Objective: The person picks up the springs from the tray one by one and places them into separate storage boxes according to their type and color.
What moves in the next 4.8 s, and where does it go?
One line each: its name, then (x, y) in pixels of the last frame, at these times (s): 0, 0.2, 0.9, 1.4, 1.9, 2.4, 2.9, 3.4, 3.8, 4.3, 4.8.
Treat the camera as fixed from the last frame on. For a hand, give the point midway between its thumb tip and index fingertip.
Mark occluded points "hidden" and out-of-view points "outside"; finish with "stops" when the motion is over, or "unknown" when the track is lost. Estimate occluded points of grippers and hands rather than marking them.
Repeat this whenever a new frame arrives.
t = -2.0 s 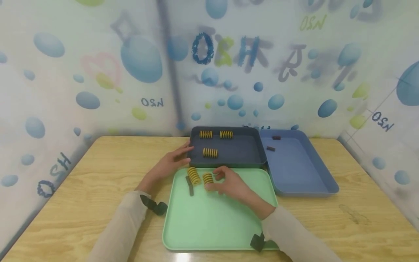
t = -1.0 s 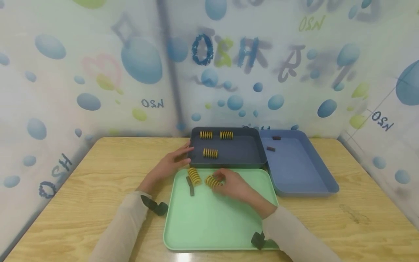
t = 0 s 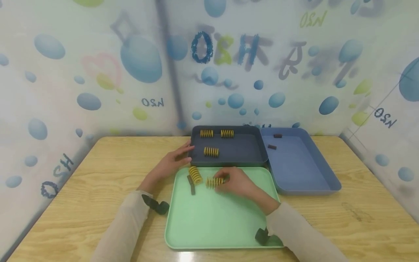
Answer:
yellow coil spring: (215, 182) (215, 182) (219, 173) (226, 159) (230, 151) (229, 148) (229, 149) (229, 148) (229, 145) stops
right hand: (211, 184) (211, 184) (215, 175) (222, 162) (225, 152) (225, 149) (225, 150) (226, 149) (226, 146) (227, 144) (228, 143)

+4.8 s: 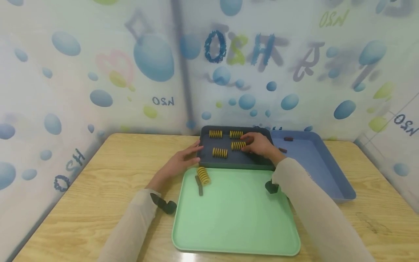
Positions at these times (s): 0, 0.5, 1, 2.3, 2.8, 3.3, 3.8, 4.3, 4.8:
right hand: (238, 144) (237, 144) (237, 141) (241, 137) (226, 153) (209, 164) (201, 176) stops

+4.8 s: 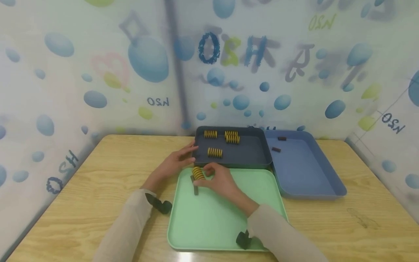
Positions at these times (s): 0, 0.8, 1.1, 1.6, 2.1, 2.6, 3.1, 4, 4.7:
yellow coil spring: (198, 174) (200, 174) (202, 174) (202, 174) (203, 170) (214, 154) (224, 148) stops
right hand: (196, 176) (197, 175) (198, 176) (198, 177) (199, 171) (211, 157) (219, 149) stops

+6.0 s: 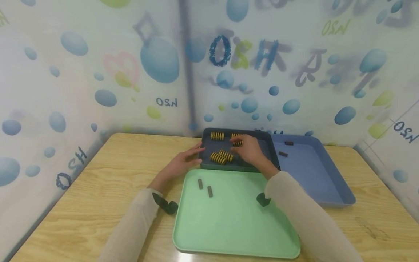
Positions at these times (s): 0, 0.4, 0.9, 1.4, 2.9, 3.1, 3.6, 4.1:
right hand: (226, 145) (225, 147) (220, 161) (210, 173) (205, 191) (204, 193) stops

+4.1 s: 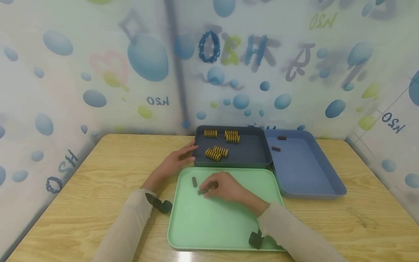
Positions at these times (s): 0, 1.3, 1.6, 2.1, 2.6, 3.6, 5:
small brown spring: (202, 191) (203, 195) (203, 195) (214, 181) (242, 159) (271, 140) (280, 145)
right hand: (199, 193) (200, 196) (200, 197) (210, 182) (237, 160) (267, 138) (278, 145)

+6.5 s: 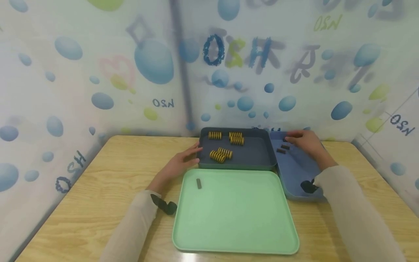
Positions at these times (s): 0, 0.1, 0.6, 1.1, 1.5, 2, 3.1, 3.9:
right hand: (283, 136) (280, 134) (256, 133) (229, 147) (214, 160) (198, 172) (194, 182) (196, 182)

